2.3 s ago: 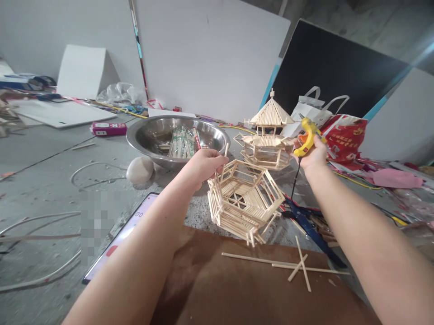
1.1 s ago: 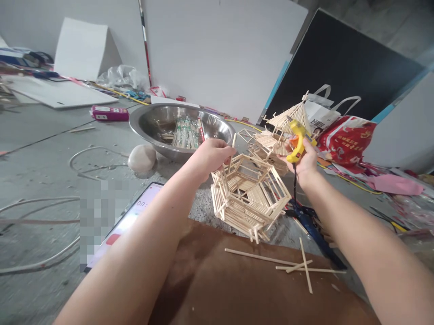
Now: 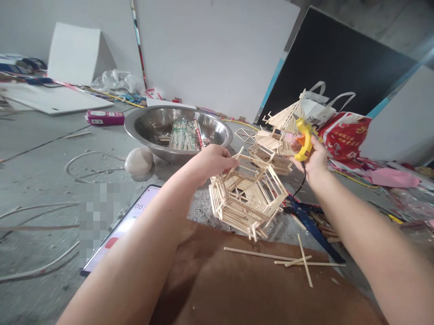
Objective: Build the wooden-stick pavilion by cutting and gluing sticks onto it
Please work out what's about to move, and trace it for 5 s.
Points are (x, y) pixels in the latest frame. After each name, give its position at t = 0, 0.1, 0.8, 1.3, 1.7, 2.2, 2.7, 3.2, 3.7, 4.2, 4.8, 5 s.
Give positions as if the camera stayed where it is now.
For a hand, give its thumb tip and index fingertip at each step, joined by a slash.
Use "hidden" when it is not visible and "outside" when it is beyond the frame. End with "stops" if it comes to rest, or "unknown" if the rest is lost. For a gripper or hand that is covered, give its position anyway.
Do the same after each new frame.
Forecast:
yellow hot glue gun: (305, 140) (304, 143) (344, 172) (331, 169) (333, 168) (325, 174) (281, 196) (277, 195) (300, 183) (291, 192) (277, 194) (276, 194)
wooden stick: (237, 157) (237, 159) (246, 146) (241, 159) (236, 157) (237, 159) (239, 165) (240, 168) (237, 159) (239, 160) (239, 167) (240, 167)
left hand: (240, 164)/(228, 169) (240, 166)/(228, 171) (248, 154)/(239, 163) (246, 162)/(234, 172) (240, 160)/(230, 169) (241, 163)/(229, 171) (242, 171)/(232, 175) (245, 173)/(234, 177) (242, 163)/(230, 171) (243, 164)/(230, 171) (245, 170)/(232, 176) (246, 170)/(234, 176)
right hand: (312, 137)/(306, 136) (312, 140)/(305, 139) (356, 178)/(340, 172) (344, 175)/(330, 170) (356, 166)/(325, 168) (343, 174)/(315, 177) (291, 195)/(277, 201) (284, 195)/(270, 196) (315, 181)/(294, 185) (303, 191)/(290, 197) (285, 194)/(271, 195) (283, 195)/(270, 196)

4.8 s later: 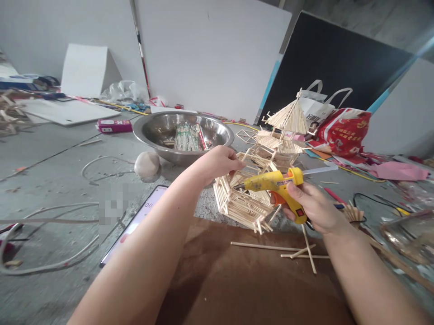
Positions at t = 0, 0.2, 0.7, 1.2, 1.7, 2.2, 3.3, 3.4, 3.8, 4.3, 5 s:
right hand: (285, 185)/(272, 188) (284, 186)/(272, 189) (282, 189)/(272, 193) (279, 188)/(273, 196) (279, 190)/(277, 202) (280, 189)/(278, 202) (280, 188)/(280, 202) (281, 188)/(280, 202) (281, 189)/(279, 202) (277, 189)/(276, 201) (281, 189)/(280, 202)

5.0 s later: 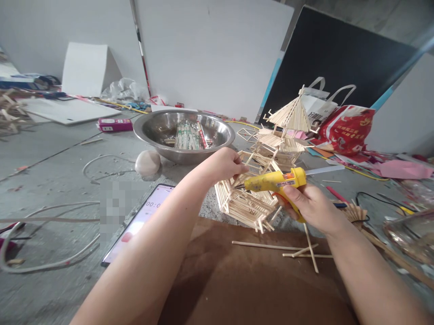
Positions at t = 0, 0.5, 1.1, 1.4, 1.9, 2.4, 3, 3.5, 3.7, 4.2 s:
yellow hot glue gun: (280, 184) (285, 183) (308, 171) (323, 165) (325, 163) (328, 161) (332, 158) (327, 161) (321, 163) (335, 157)
wooden stick: (245, 166) (248, 165) (248, 166) (247, 166) (244, 168) (249, 165) (249, 164) (248, 164) (247, 160) (257, 120)
left hand: (250, 171)/(240, 176) (250, 172)/(240, 176) (249, 173)/(239, 177) (250, 173)/(238, 176) (250, 174)/(238, 176) (251, 172)/(239, 176) (251, 172)/(239, 174) (251, 170)/(239, 174) (252, 163)/(242, 168) (264, 127)/(258, 137)
right hand: (283, 188)/(282, 201) (288, 185)/(287, 200) (315, 171)/(302, 181) (332, 166)/(317, 179) (336, 163)/(320, 182) (341, 162)/(320, 174) (352, 158)/(321, 168) (342, 161)/(316, 171) (336, 164)/(313, 173) (350, 156)/(324, 166)

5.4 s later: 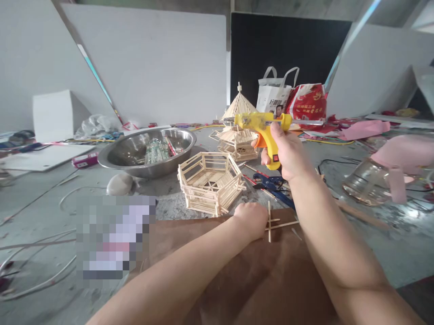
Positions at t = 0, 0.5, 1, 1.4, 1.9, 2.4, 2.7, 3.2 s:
yellow hot glue gun: (264, 128) (259, 134) (251, 140) (241, 141) (222, 129) (219, 117) (231, 144) (217, 171)
left hand: (259, 228)/(262, 221) (214, 213)/(217, 214) (185, 181)/(188, 181) (189, 178)/(189, 182) (188, 180)/(187, 185) (187, 180)/(184, 185) stops
right hand: (279, 120)/(256, 134) (268, 129)/(254, 141) (257, 136)/(246, 146) (246, 138)/(236, 148) (227, 125)/(219, 136) (226, 111)/(215, 123) (236, 140)/(227, 147) (216, 174)/(222, 187)

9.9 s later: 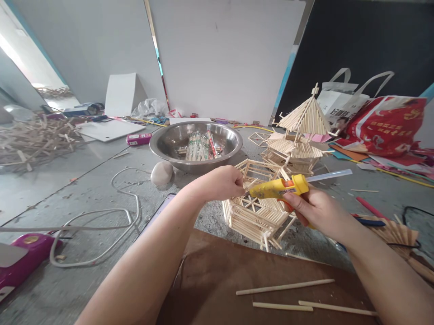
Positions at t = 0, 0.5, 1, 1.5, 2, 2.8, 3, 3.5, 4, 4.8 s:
yellow hot glue gun: (283, 190) (288, 190) (284, 207) (281, 207) (280, 206) (280, 205) (280, 205) (281, 206) (278, 215) (288, 215)
right hand: (285, 196)/(290, 209) (291, 198)/(293, 210) (288, 220)/(280, 207) (285, 220)/(279, 204) (284, 220)/(276, 205) (284, 219)/(274, 203) (284, 219)/(275, 202) (285, 222)/(277, 208) (280, 230)/(273, 213) (292, 230)/(281, 212)

